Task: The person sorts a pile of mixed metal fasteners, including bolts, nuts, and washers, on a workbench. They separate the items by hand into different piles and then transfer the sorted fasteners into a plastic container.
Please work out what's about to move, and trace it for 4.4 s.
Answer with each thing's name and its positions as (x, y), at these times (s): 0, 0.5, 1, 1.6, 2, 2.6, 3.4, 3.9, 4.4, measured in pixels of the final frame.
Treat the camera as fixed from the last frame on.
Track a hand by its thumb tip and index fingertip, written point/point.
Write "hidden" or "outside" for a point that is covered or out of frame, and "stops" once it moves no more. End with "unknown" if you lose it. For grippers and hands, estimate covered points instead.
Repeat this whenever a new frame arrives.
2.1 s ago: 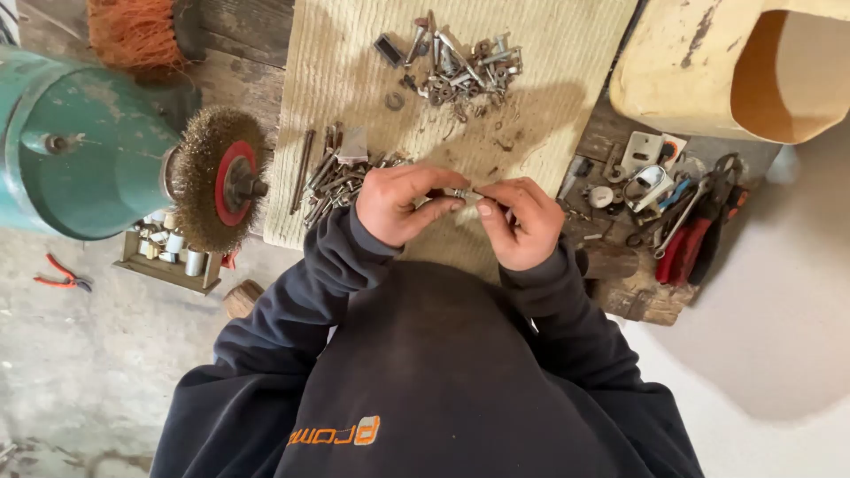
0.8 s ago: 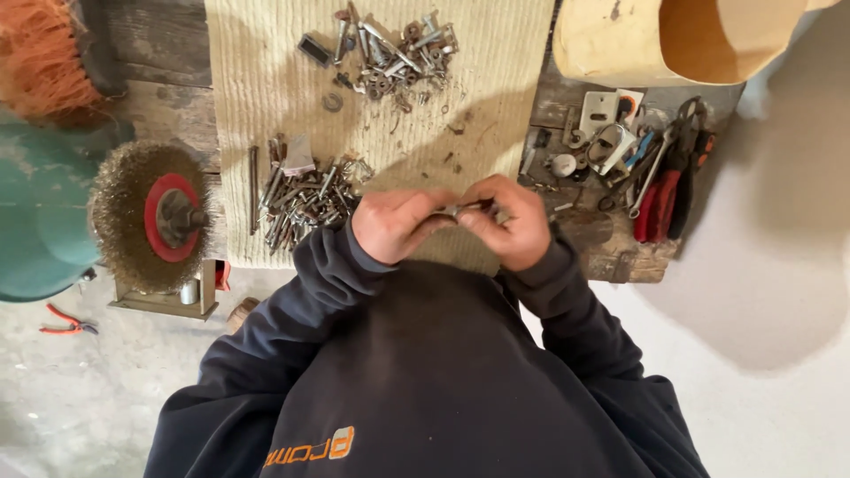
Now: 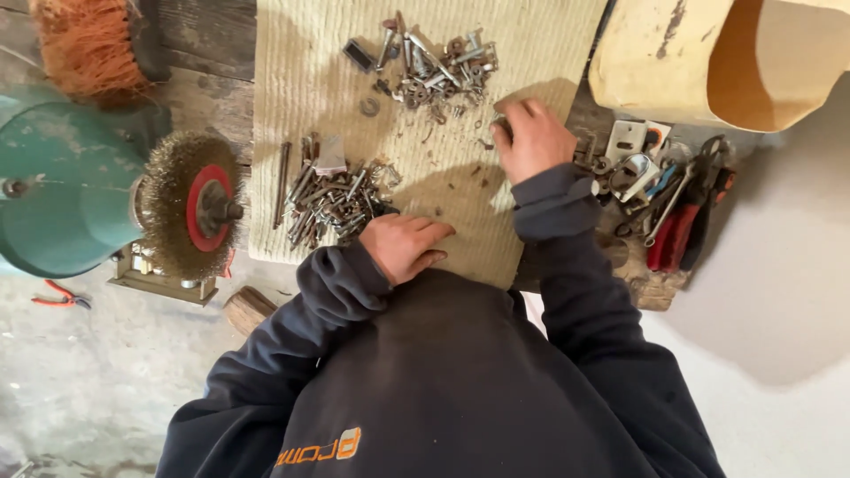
left hand: (442, 257)/(450, 231) (394, 213)/(393, 195) (381, 214)/(378, 194) (374, 209)/(371, 192) (386, 204)/(385, 184) (461, 169)/(463, 165) (467, 144)/(475, 137) (429, 154)/(430, 150) (375, 237)/(406, 229)
right hand: (494, 126)/(500, 109) (430, 173)/(423, 150) (459, 127)/(465, 115) (431, 148)/(438, 140) (524, 169)/(533, 167) (526, 192)/(531, 184) (530, 207)/(532, 200) (517, 213)/(520, 206) (389, 276)/(381, 272)

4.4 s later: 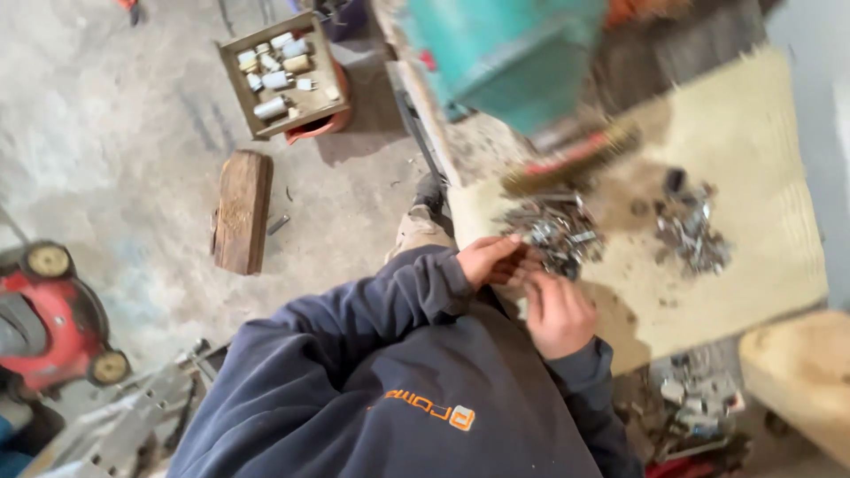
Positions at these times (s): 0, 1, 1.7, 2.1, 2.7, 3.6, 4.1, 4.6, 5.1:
long silver bolt: (769, 226) (769, 226) (769, 226) (770, 228) (702, 237) (751, 323) hidden hidden hidden
left hand: (516, 235)/(535, 256) (416, 179)/(412, 173) (528, 273)/(546, 263) (531, 275)/(543, 263) (568, 204)/(600, 171) (660, 301)/(703, 294) (570, 281)/(590, 285) (590, 324)/(599, 314) (567, 282)/(583, 278)
right hand: (532, 282)/(534, 274) (558, 271)/(564, 261) (704, 217)/(717, 213) (707, 236)/(704, 244) (648, 225)/(644, 220) (654, 299)/(666, 310) (693, 387)/(701, 392) (596, 335)/(607, 329) (676, 266)/(686, 257)

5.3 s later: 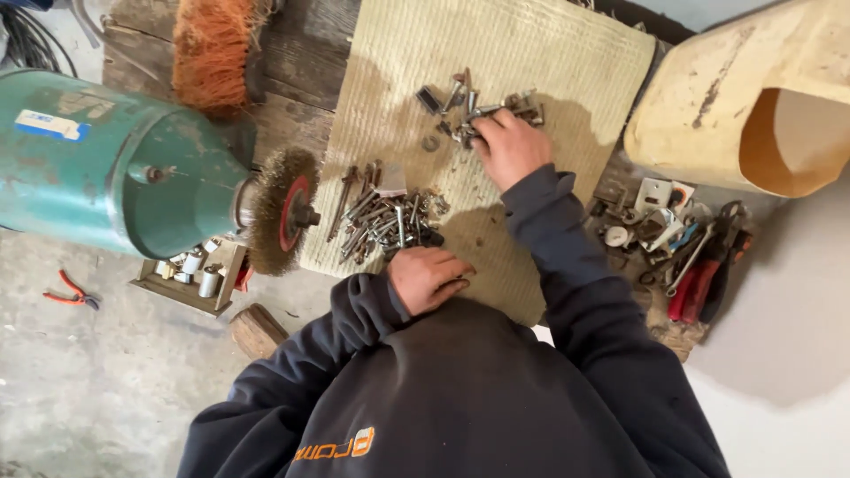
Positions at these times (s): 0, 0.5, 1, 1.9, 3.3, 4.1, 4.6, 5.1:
left hand: (463, 286)/(467, 272) (450, 282)/(456, 269) (418, 263)/(422, 254) (477, 203)/(480, 183) (451, 256)/(444, 245) (434, 253)/(441, 249) (432, 251)/(439, 255) (435, 259)/(438, 253)
right hand: (473, 142)/(477, 128) (484, 144)/(491, 140) (455, 144)/(463, 136) (528, 229)/(533, 224) (521, 221)/(527, 219) (508, 221)/(504, 222) (509, 236)/(511, 232) (453, 272)/(458, 263)

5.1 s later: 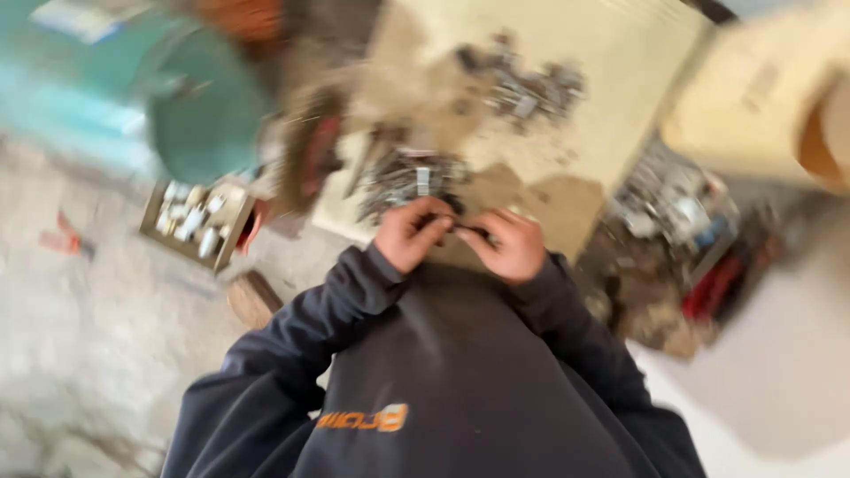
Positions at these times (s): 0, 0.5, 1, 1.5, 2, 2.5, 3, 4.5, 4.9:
left hand: (443, 219)/(447, 214) (254, 250)/(256, 248) (317, 193)/(314, 185) (448, 247)/(456, 234) (459, 255)/(465, 239) (466, 259)/(472, 241) (469, 262)/(476, 241) (440, 209)/(430, 149) (437, 203)/(424, 151)
right hand: (461, 232)/(467, 223) (481, 224)/(483, 218) (511, 213)/(515, 210) (554, 139)/(560, 133) (583, 90)/(596, 63) (592, 80)/(607, 79) (575, 69)/(592, 74) (510, 41)/(531, 46) (536, 76)/(540, 74)

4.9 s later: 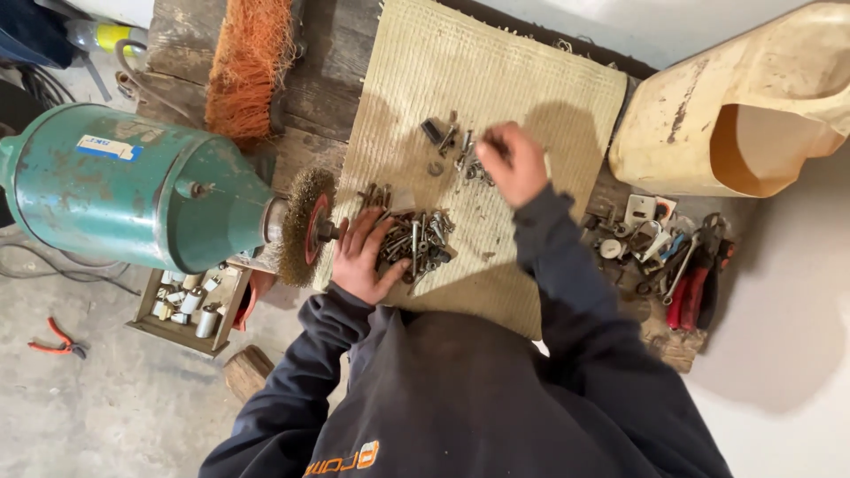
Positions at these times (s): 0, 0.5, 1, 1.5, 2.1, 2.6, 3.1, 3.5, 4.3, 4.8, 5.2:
black rectangular block: (432, 131) (432, 131) (432, 131) (432, 131) (432, 95) (509, 318) (521, 332) (552, 275) hidden hidden hidden
silver hex bolt: hidden hidden (463, 127) (421, 259) hidden hidden hidden hidden hidden hidden hidden
left hand: (408, 264)/(390, 220) (420, 273)/(416, 236) (416, 272)/(412, 240) (413, 259)/(414, 243) (407, 261)/(406, 247) (497, 338)/(516, 283) (513, 344)/(533, 314) (494, 318)/(519, 276) (446, 300)/(452, 276) (442, 290)/(447, 268) (425, 263)/(423, 254)
right hand: (481, 147)/(485, 144) (455, 164)/(453, 160) (472, 134)/(477, 126) (429, 257)/(428, 250) (425, 112)/(432, 93) (501, 327)/(484, 296) (517, 333)/(511, 311) (535, 287)/(548, 271) (518, 192)/(522, 179) (516, 181)/(521, 180) (448, 262)/(451, 255)

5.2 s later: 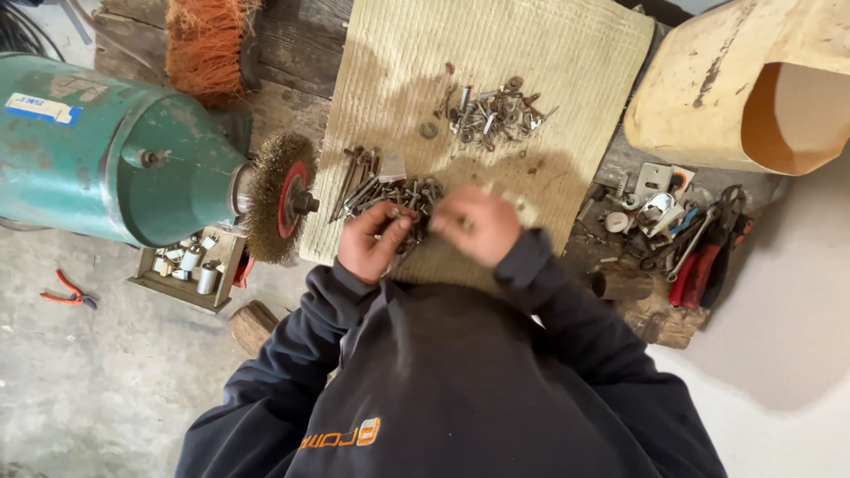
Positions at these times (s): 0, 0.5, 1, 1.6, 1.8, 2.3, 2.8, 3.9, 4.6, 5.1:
short silver bolt with washer: hidden (468, 136) (449, 233) (451, 258) (452, 262) (454, 262) (452, 266) hidden hidden hidden
left hand: (410, 225)/(409, 215) (398, 216)/(387, 199) (446, 245)/(447, 226) (449, 265)/(450, 246) (450, 268)/(451, 248) (452, 269)/(453, 249) (453, 273)/(457, 252) (471, 272)/(487, 242) (457, 272)/(464, 253) (422, 232)/(424, 206)
right hand: (435, 223)/(440, 217) (461, 149)/(478, 125) (451, 248)/(460, 223) (468, 242)/(472, 248) (461, 261)/(470, 252) (461, 257)/(475, 258) (455, 265)/(477, 262) (600, 234)/(604, 225) (527, 130)/(549, 114) (482, 143)/(487, 131)

